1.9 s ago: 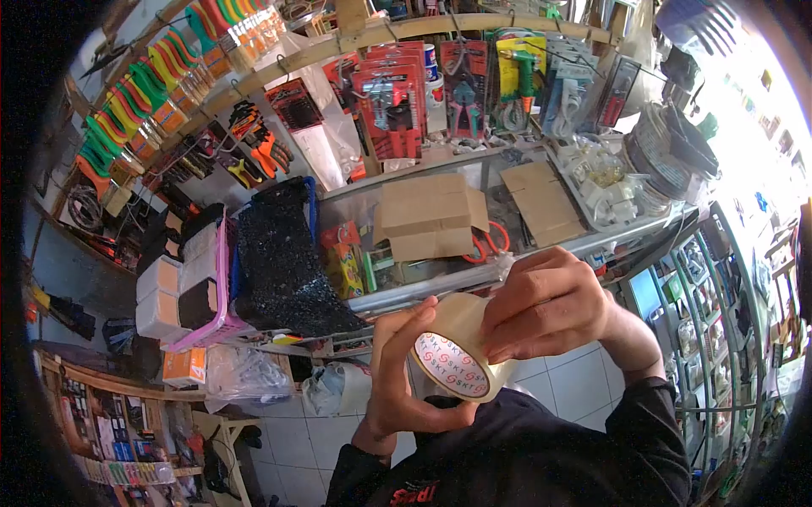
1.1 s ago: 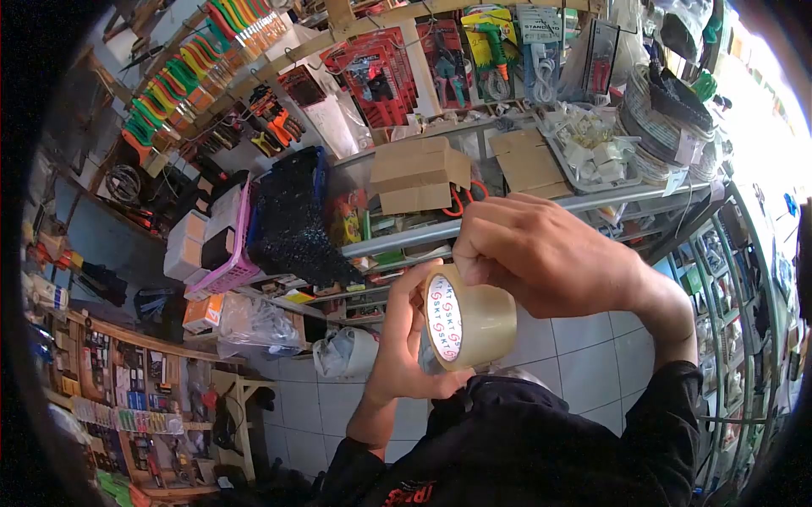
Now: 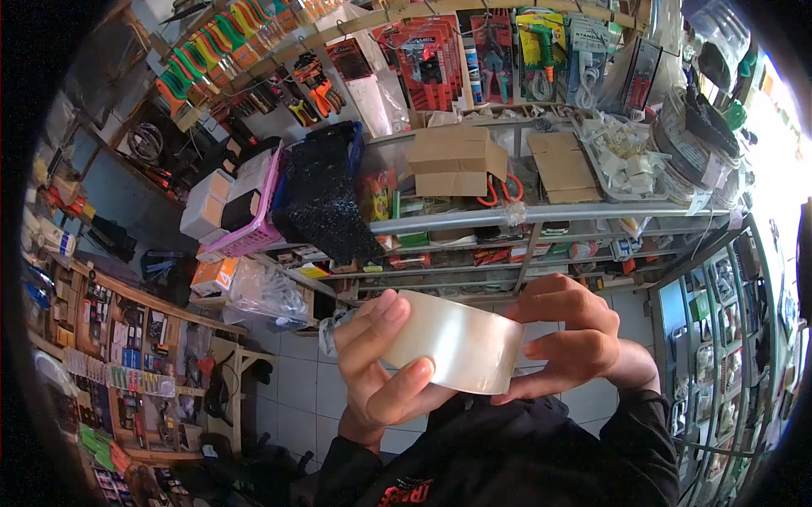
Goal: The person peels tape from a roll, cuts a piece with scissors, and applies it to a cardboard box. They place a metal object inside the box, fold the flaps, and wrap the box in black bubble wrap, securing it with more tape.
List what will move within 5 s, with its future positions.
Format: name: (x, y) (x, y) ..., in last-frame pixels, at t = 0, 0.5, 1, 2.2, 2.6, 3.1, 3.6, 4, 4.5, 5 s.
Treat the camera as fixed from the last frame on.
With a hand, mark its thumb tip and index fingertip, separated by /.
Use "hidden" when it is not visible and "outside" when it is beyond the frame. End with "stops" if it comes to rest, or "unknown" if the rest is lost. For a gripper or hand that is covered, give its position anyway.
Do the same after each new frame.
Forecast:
roll of clear packing tape: (452, 343) (460, 351) (469, 373) (551, 340) (563, 320) (557, 298) (569, 306) (563, 297) (553, 283) (560, 292)
left hand: (474, 354)/(432, 362) (474, 359)/(412, 374) (475, 379)/(422, 400) (555, 340)/(544, 353) (566, 326)/(552, 323) (553, 339)/(537, 278) (552, 368)/(542, 275) (549, 362)/(536, 250) (542, 340)/(524, 234) (536, 358)/(524, 236)
right hand: (493, 396)/(523, 345) (503, 402)/(541, 346) (521, 417)/(512, 403) (580, 388)/(591, 366) (583, 369)/(601, 350) (580, 359)/(601, 309) (601, 344)/(606, 324) (585, 308)/(599, 290) (579, 276)/(590, 266) (588, 278)/(575, 241)

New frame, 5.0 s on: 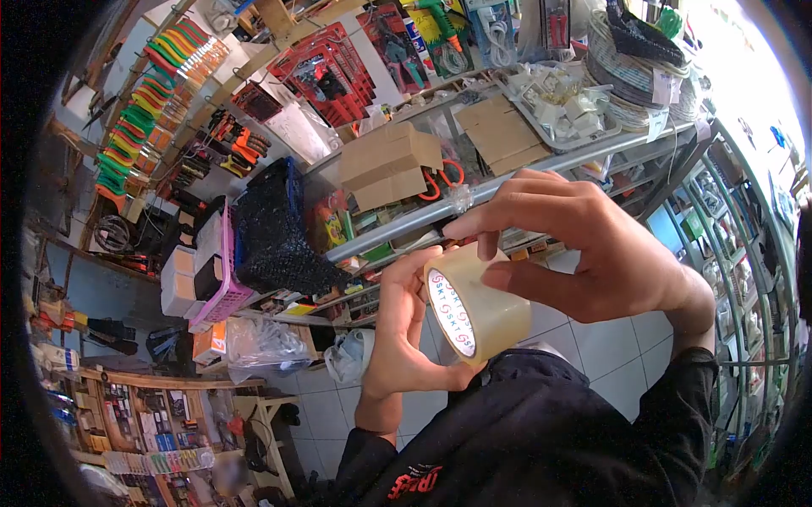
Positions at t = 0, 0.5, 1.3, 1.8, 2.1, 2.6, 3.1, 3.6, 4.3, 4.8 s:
roll of clear packing tape: (477, 303) (479, 306) (485, 294) (482, 311) (481, 308) (474, 293) (482, 282) (476, 263) (453, 264) (453, 278)
left hand: (483, 370)/(432, 245) (482, 377)/(438, 247) (486, 354)/(447, 234) (486, 384)/(437, 248) (481, 389)/(433, 250) (481, 370)/(432, 236) (489, 352)/(440, 227) (489, 317)/(439, 217) (491, 337)/(409, 235) (481, 331)/(416, 250)
right hand: (495, 288)/(464, 249) (491, 302)/(479, 284) (483, 254)/(494, 248) (505, 297)/(461, 228) (501, 304)/(463, 210) (487, 262)/(493, 245) (490, 269)/(463, 230) (492, 234)/(499, 230) (497, 291)/(484, 259) (495, 293)/(490, 274)

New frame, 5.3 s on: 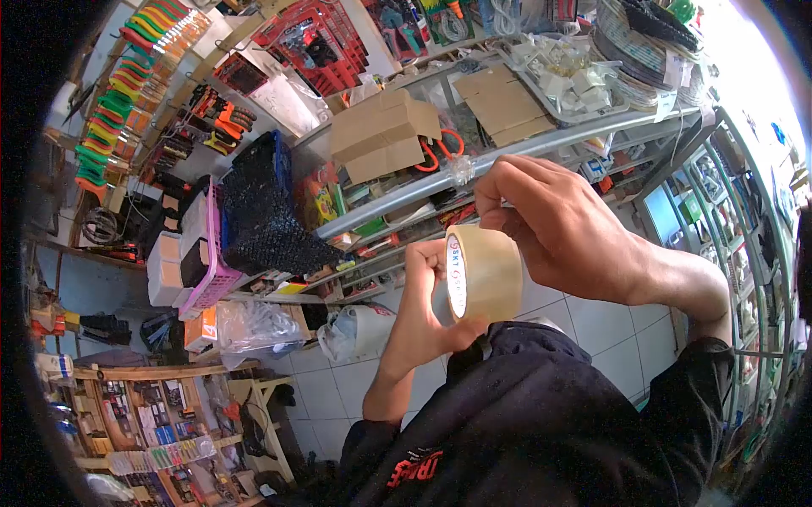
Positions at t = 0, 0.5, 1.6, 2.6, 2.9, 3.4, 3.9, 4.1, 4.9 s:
roll of clear packing tape: (483, 274) (432, 289) (326, 232) (349, 210) (373, 223) (403, 228) (398, 221) (388, 216) (367, 199)
orange-handled scissors: (435, 147) (435, 147) (435, 147) (432, 155) (435, 150) (445, 121) (454, 112) (460, 102) (470, 180)
left hand: (490, 320)/(452, 243) (426, 312)/(425, 218) (345, 211)/(343, 209) (356, 186)/(353, 180) (374, 195)/(368, 186) (397, 188)/(397, 188) (397, 190)/(393, 190) (390, 190)/(385, 190) (374, 179)/(376, 179)
right hand: (497, 226)/(499, 211) (449, 240)/(435, 208) (344, 195)/(340, 184) (437, 147)/(438, 136) (437, 148)/(438, 124) (440, 133)/(441, 114) (461, 129)/(467, 125) (472, 123)/(473, 112) (475, 218)/(484, 170)

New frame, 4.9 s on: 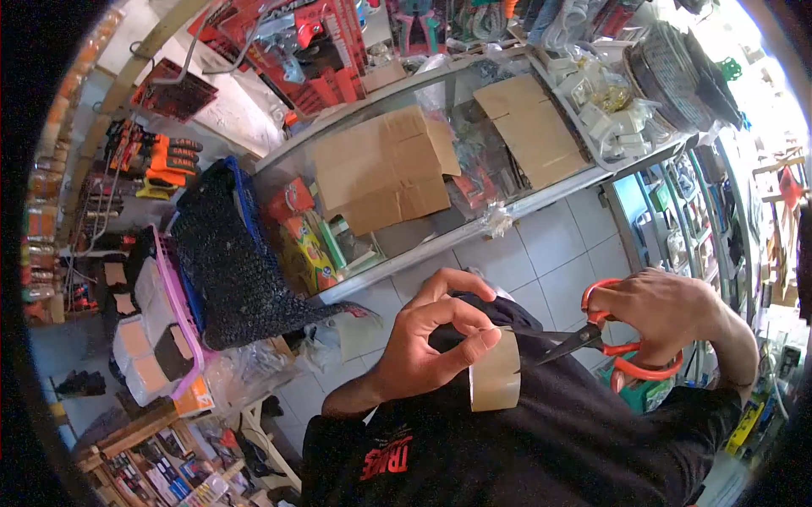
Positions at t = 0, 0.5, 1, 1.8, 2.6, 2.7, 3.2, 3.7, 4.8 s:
roll of clear packing tape: (494, 370) (495, 388) (496, 396) (488, 295) (487, 286) (488, 285) (479, 289) (450, 293) (381, 358)
orange-handled scissors: (594, 333) (565, 356) (568, 375) (611, 275) (531, 260) (528, 259) (544, 307) (518, 319) (421, 358)
left hand: (493, 340)/(486, 330) (493, 364)/(485, 359) (486, 357)/(488, 354) (511, 278)/(488, 217) (506, 273)/(473, 213) (509, 273)/(469, 212) (510, 310)/(470, 230) (439, 285)/(436, 246) (366, 327)/(360, 324)
right hand: (613, 395)/(600, 313) (585, 398)/(589, 331) (576, 402)/(602, 354) (602, 295)/(613, 295) (528, 253)/(518, 282) (525, 251)/(519, 284) (512, 360)/(524, 317) (471, 334)/(502, 316) (399, 390)/(419, 371)

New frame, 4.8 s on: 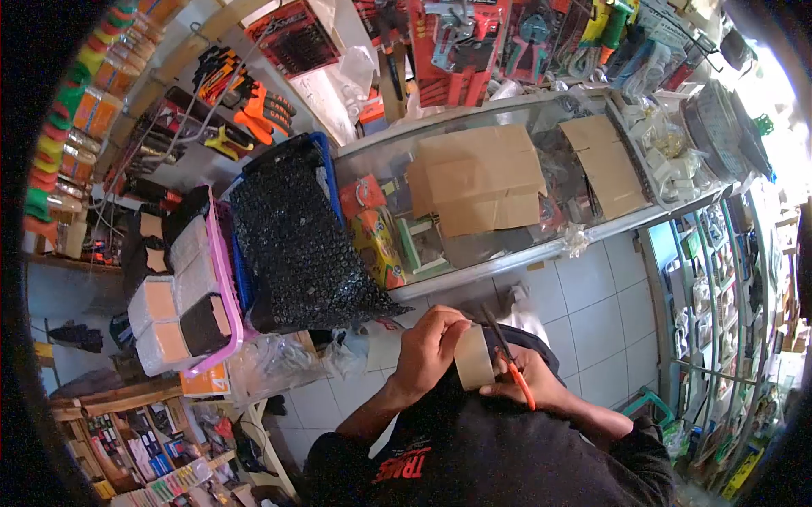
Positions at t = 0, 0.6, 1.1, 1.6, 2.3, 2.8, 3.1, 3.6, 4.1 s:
roll of clear packing tape: (473, 356) (467, 374) (469, 386) (468, 385) (474, 376) (480, 345) (440, 292) (407, 256) (402, 256)
orange-handled scissors: (510, 360) (555, 348) (525, 354) (523, 356) (527, 344) (594, 247) (571, 210) (556, 198) (565, 194)
left hand: (466, 322)/(460, 320) (465, 347)/(463, 341) (467, 360)/(465, 355) (464, 358)/(462, 352) (472, 348)/(459, 296) (501, 362)/(447, 290) (464, 313)/(430, 249) (438, 254)/(417, 199) (460, 297)/(472, 234)
right hand: (482, 392)/(506, 373) (549, 387)/(559, 339) (526, 394)/(539, 341) (527, 391)/(541, 345) (535, 383)/(552, 326) (578, 264)/(596, 242) (565, 209)/(582, 205) (564, 196)/(568, 184) (503, 227)/(492, 207)

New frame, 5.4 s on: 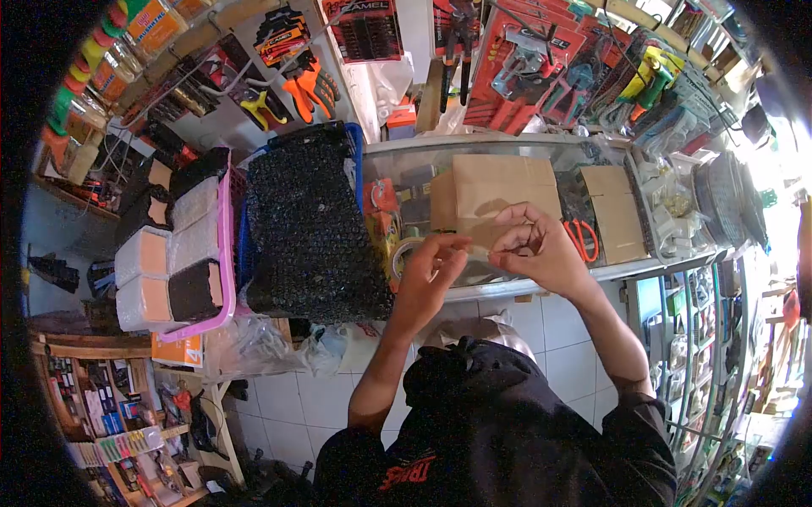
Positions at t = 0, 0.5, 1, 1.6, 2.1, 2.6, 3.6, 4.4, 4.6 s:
cut strip of clear tape: (478, 250) (470, 222) (459, 186) (461, 189) (461, 190) (460, 192) (455, 193) hidden hidden
left hand: (464, 256)/(466, 241) (468, 222)/(465, 223) (448, 179)/(451, 187) (450, 186)/(452, 190) (453, 187)/(453, 193) (453, 193)/(449, 198) (437, 184)/(428, 175) (470, 201)/(454, 193) (462, 194)/(452, 196)
right hand: (497, 259)/(498, 221) (485, 227)/(483, 199) (473, 204)/(471, 180) (464, 228)/(469, 186) (464, 229)/(468, 187) (464, 230)/(468, 190) (465, 227)/(464, 192) (477, 221)/(467, 194) (474, 220)/(467, 191)

